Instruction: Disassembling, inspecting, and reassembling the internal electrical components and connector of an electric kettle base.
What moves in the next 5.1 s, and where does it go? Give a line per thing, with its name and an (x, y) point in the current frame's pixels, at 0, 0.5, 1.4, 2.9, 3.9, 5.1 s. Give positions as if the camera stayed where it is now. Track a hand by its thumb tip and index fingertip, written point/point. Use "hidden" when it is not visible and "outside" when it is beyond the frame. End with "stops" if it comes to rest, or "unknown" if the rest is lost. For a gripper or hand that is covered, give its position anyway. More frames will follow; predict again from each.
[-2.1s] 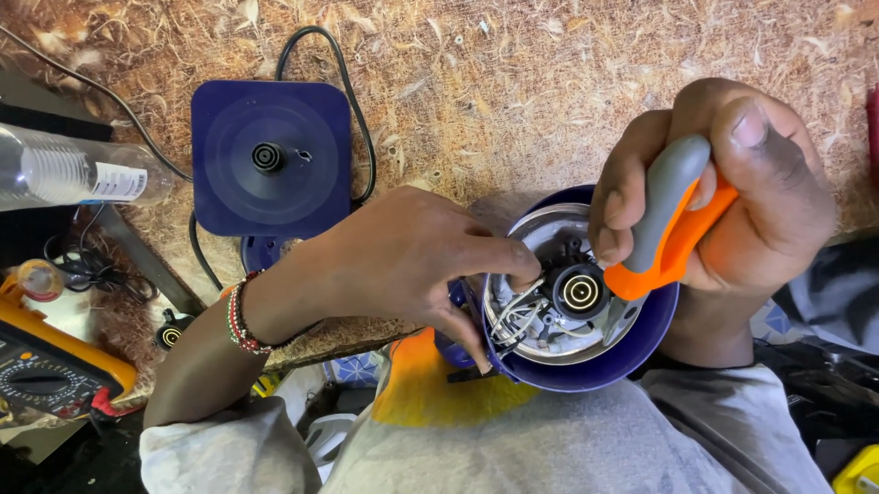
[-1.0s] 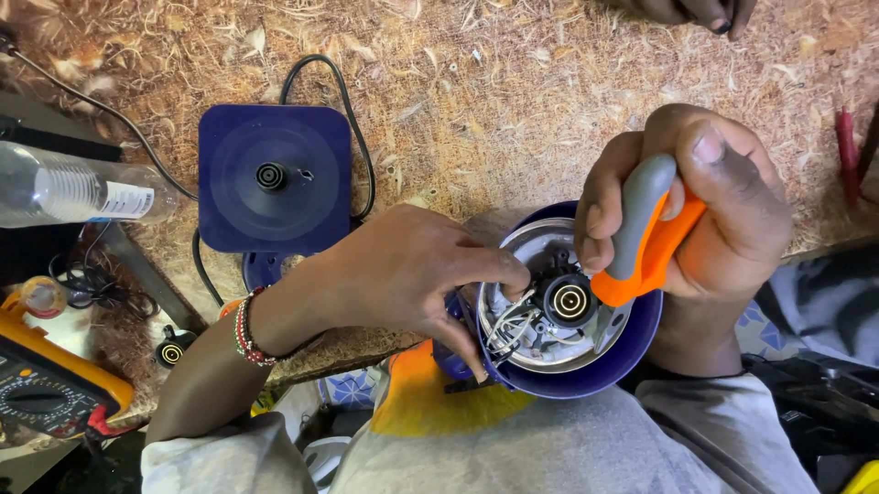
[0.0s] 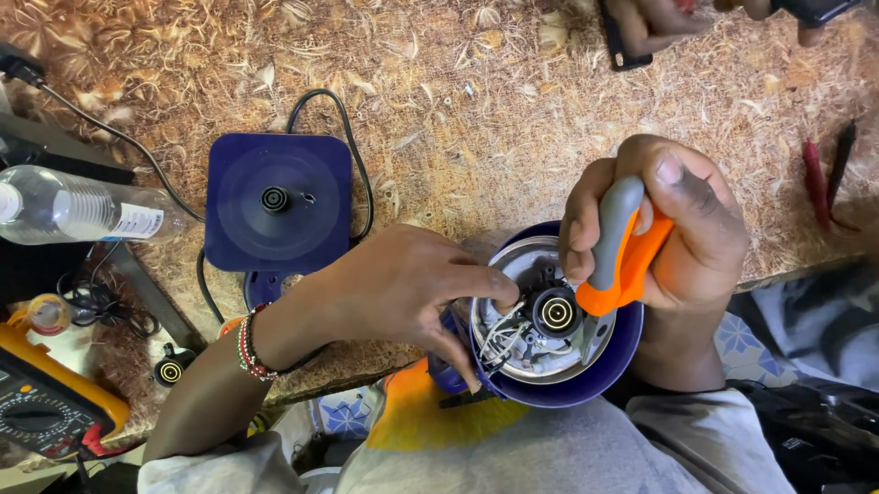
left hand: (469, 393)/(504, 307) (471, 395)/(506, 307) (470, 398)/(503, 307) (467, 395)/(504, 308) (471, 393)/(501, 306) (490, 343)/(508, 312)

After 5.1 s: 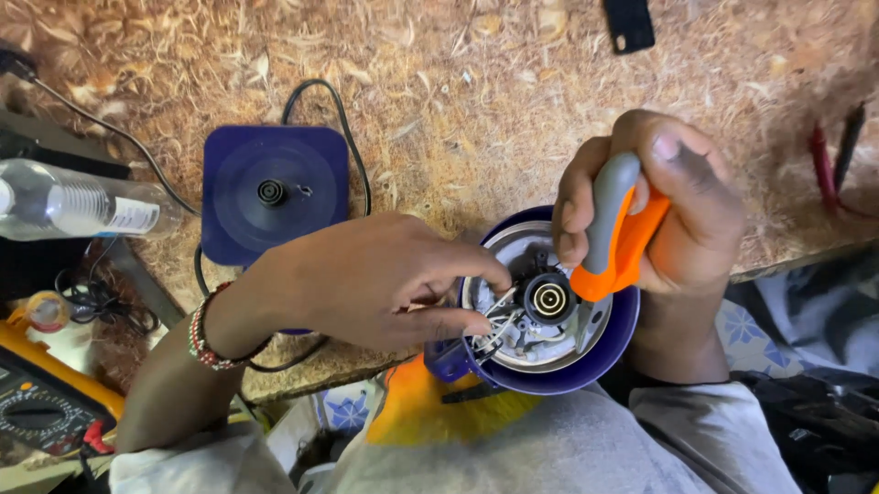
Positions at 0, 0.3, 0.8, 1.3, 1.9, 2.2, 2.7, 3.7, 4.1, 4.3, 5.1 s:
orange and grey pliers: (611, 248) (606, 248) (607, 249) (609, 250) (628, 244) (817, 272) (629, 257) (554, 194) (539, 199) (545, 195) (546, 197)
left hand: (485, 327)/(505, 297) (493, 295)/(483, 308) (468, 293)/(458, 328) (494, 303)/(473, 306) (458, 293)/(456, 281) (431, 289)/(403, 321) (409, 299)/(348, 344) (400, 316)/(403, 330) (380, 263)/(391, 254) (396, 242)/(397, 244) (418, 228)/(414, 231)
right hand: (646, 145)/(624, 200) (646, 146)/(622, 200) (645, 143)/(619, 205) (648, 147)/(621, 208) (700, 130)/(670, 199) outside (646, 197)/(632, 236) (559, 199)/(564, 179) (556, 187)/(556, 189) (553, 197)/(546, 198) (562, 180)/(563, 175)

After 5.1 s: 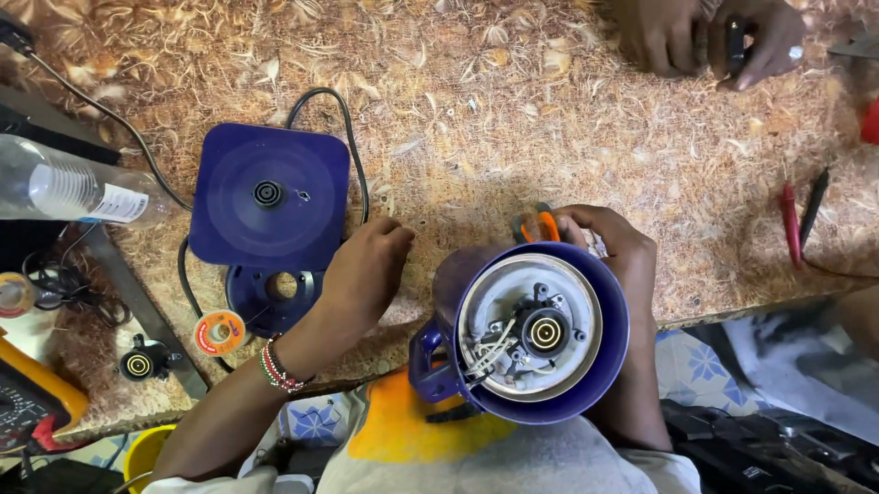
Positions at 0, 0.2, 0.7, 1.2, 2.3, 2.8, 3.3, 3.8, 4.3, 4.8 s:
black round kettle connector with brass rings: (544, 332) (544, 332) (544, 332) (544, 332) (546, 349) (546, 343) (546, 345) (545, 364) (547, 353) (544, 347)
left hand: (410, 245)/(406, 247) (414, 240)/(412, 233) (467, 321)/(462, 296) (532, 364)/(526, 299) (519, 337)/(520, 316) (509, 335)/(523, 316) (508, 335)/(510, 320) (510, 341)/(511, 328) (509, 334)/(522, 309) (499, 327)/(518, 316)
right hand: (555, 215)/(557, 210) (611, 219)/(597, 216) (571, 366)/(583, 270) (555, 391)/(552, 271) (525, 389)/(535, 315) (538, 378)/(531, 312) (525, 370)/(528, 314) (525, 405)/(552, 345) (531, 375)/(541, 333) (532, 369)/(527, 319)

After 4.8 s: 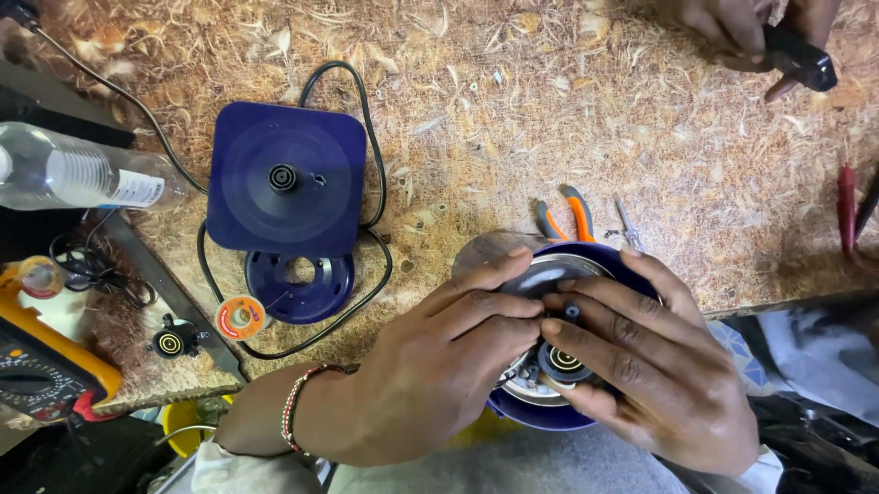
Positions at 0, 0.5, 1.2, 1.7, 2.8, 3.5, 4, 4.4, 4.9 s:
black round kettle connector with brass rings: (564, 357) (561, 352) (571, 383) (594, 376) (582, 359) (684, 362) (811, 391) hidden hidden
left hand: (517, 341)/(539, 328) (527, 353)/(528, 332) (545, 406)/(520, 363) (538, 398)/(530, 375) (550, 391)/(545, 380) (542, 432)/(541, 326) (332, 349)/(326, 301) (177, 384)/(200, 367) (202, 384)/(177, 374)
right hand: (551, 383)/(548, 331) (544, 381)/(545, 322) (547, 422)/(567, 356) (589, 408)/(593, 329) (561, 402)/(559, 321) (638, 408)/(714, 310) (816, 431)/(826, 330) (696, 377)/(630, 358) outside

